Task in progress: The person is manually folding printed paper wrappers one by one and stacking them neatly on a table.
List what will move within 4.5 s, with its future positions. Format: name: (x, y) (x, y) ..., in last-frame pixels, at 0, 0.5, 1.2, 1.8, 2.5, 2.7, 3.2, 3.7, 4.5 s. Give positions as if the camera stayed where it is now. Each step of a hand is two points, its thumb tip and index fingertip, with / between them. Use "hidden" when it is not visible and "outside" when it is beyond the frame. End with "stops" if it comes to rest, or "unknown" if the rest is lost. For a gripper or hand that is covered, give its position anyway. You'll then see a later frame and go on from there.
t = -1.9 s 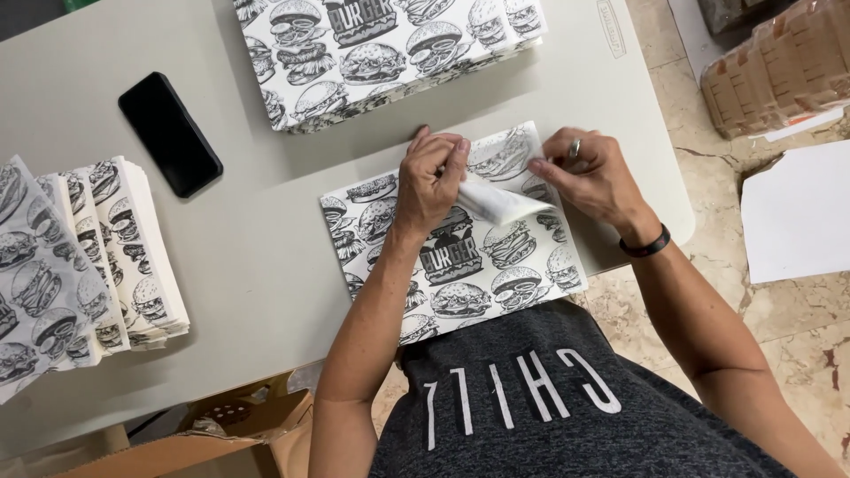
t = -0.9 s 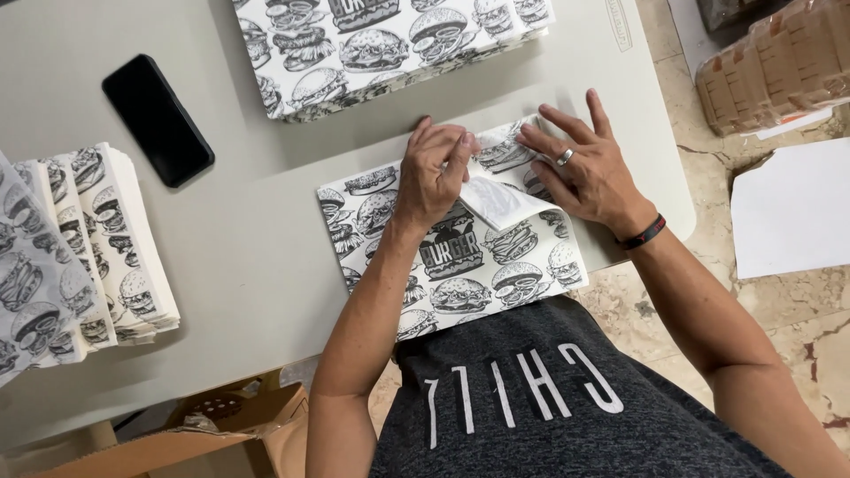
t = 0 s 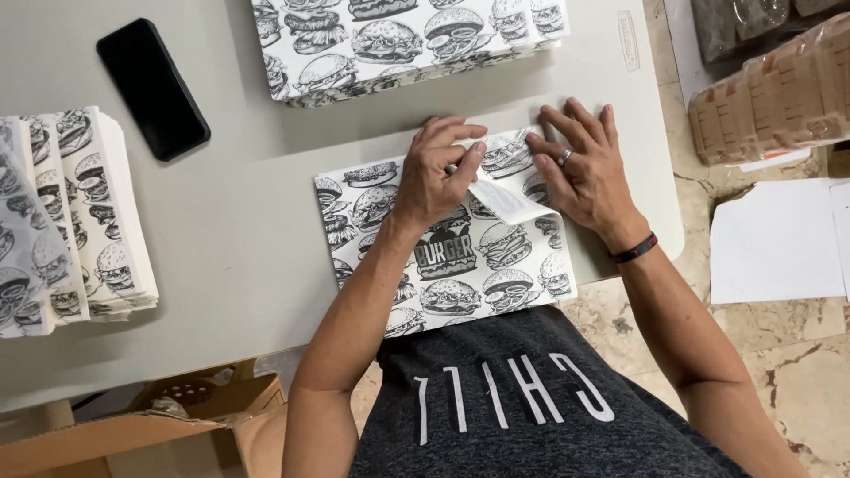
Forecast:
right hand: (536, 156)/(527, 138) (554, 157)/(546, 130) (545, 163)/(528, 145) (545, 155)/(534, 135) (570, 154)/(551, 118) (561, 152)/(541, 127) (546, 160)/(526, 143) (553, 152)/(536, 132) (562, 153)/(542, 124)

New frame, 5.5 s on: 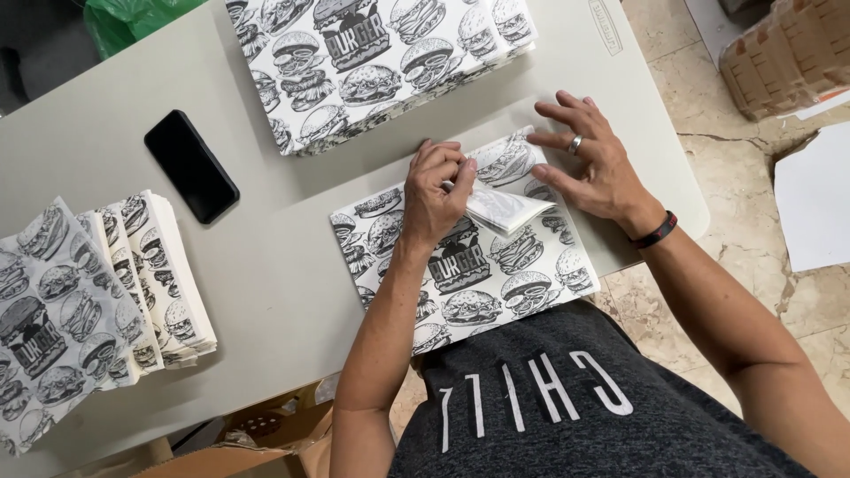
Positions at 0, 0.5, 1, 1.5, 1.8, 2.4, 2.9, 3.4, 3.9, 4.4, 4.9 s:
left hand: (474, 165)/(466, 194) (469, 160)/(465, 173) (462, 159)/(461, 199) (483, 170)/(468, 190) (477, 169)/(467, 165) (474, 168)/(468, 189) (479, 162)/(470, 190) (476, 167)/(462, 194) stops
right hand: (533, 167)/(524, 135) (522, 189)/(517, 177) (532, 163)/(523, 139) (528, 171)/(513, 153) (551, 153)/(533, 125) (540, 160)/(522, 149) (533, 162)/(516, 138) (556, 154)/(529, 119) (550, 151)/(525, 136) (537, 158)/(519, 137) (529, 169)/(503, 151)

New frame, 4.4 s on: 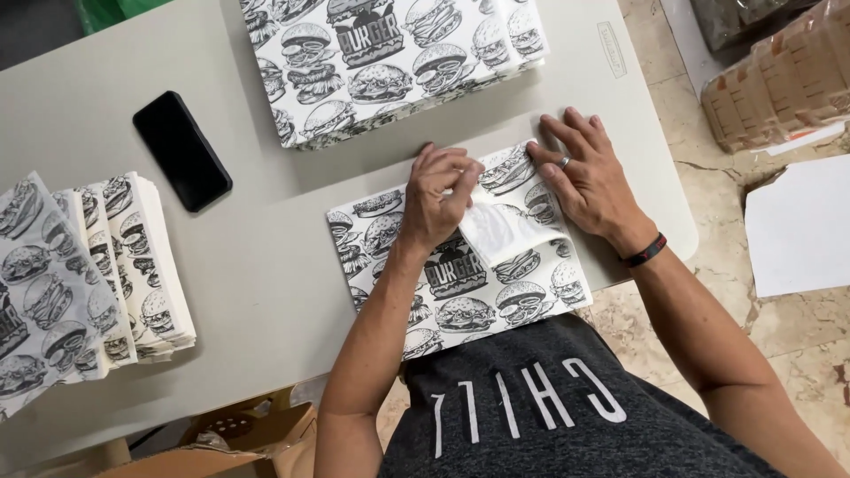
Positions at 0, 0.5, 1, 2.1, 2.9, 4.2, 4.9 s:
left hand: (474, 167)/(470, 202) (486, 172)/(469, 199) (483, 167)/(472, 200) (475, 169)/(472, 192) (478, 170)/(472, 197) (474, 168)/(467, 173) (478, 167)/(470, 178)
right hand: (544, 168)/(527, 147) (537, 179)/(511, 159) (542, 171)/(528, 151) (547, 170)/(528, 150) (546, 170)/(527, 150) (557, 164)/(530, 146) (557, 163)/(533, 145)

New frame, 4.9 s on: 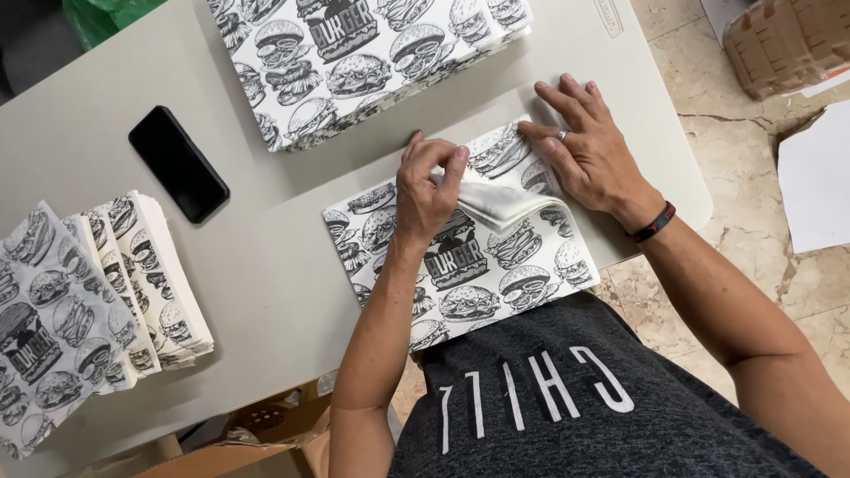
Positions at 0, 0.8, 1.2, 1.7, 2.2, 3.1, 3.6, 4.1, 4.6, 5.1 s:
left hand: (463, 156)/(458, 167) (464, 159)/(460, 180) (466, 161)/(458, 177) (469, 156)/(459, 185) (458, 153)/(460, 171) (469, 155)/(458, 178) (482, 171)/(484, 151) (486, 174)/(482, 169) (488, 178)/(483, 176) (494, 182)/(492, 172)
right hand: (546, 144)/(521, 125) (542, 146)/(518, 131) (543, 152)/(514, 134) (530, 153)/(513, 141) (540, 146)/(519, 129) (526, 164)/(525, 147) (515, 163)/(529, 168) (509, 163)/(518, 160) (520, 159)/(520, 155) (532, 162)/(514, 137)

